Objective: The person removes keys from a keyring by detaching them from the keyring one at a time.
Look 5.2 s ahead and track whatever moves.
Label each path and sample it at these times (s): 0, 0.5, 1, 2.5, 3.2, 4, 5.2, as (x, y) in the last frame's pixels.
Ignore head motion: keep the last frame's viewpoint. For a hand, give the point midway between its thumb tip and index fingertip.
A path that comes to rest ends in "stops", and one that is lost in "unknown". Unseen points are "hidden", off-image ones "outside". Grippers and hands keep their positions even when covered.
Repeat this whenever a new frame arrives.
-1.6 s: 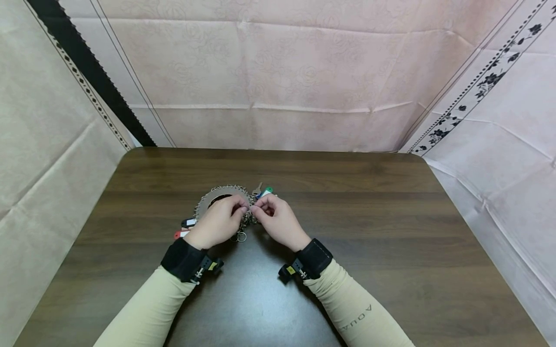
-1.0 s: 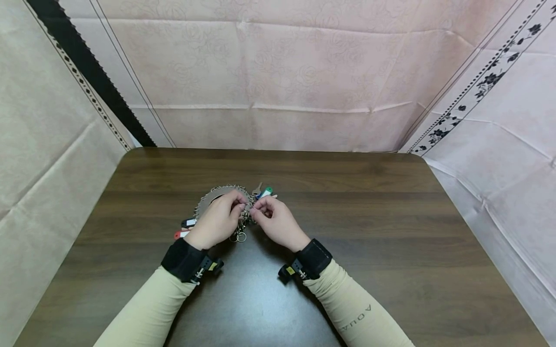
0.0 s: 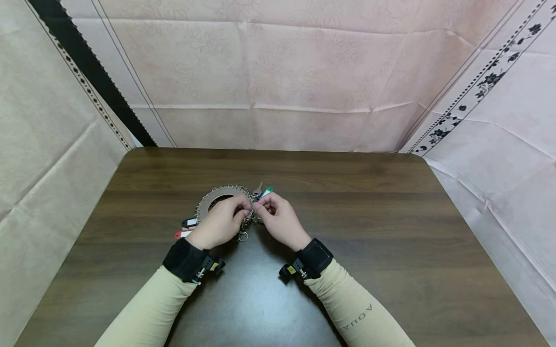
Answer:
left hand: (247, 211) (235, 219) (229, 224) (249, 221) (249, 222) (254, 225) (251, 222)
right hand: (255, 206) (282, 199) (326, 203) (256, 221) (266, 229) (268, 229) (259, 222)

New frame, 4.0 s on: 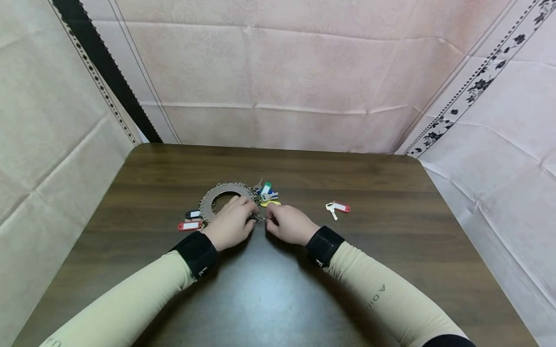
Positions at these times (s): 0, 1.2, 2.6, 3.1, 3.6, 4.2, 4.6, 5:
left hand: (254, 217) (251, 214) (250, 208) (250, 204) (248, 200) (250, 198) (251, 198) (251, 206)
right hand: (267, 221) (258, 214) (257, 211) (258, 202) (257, 201) (259, 198) stops

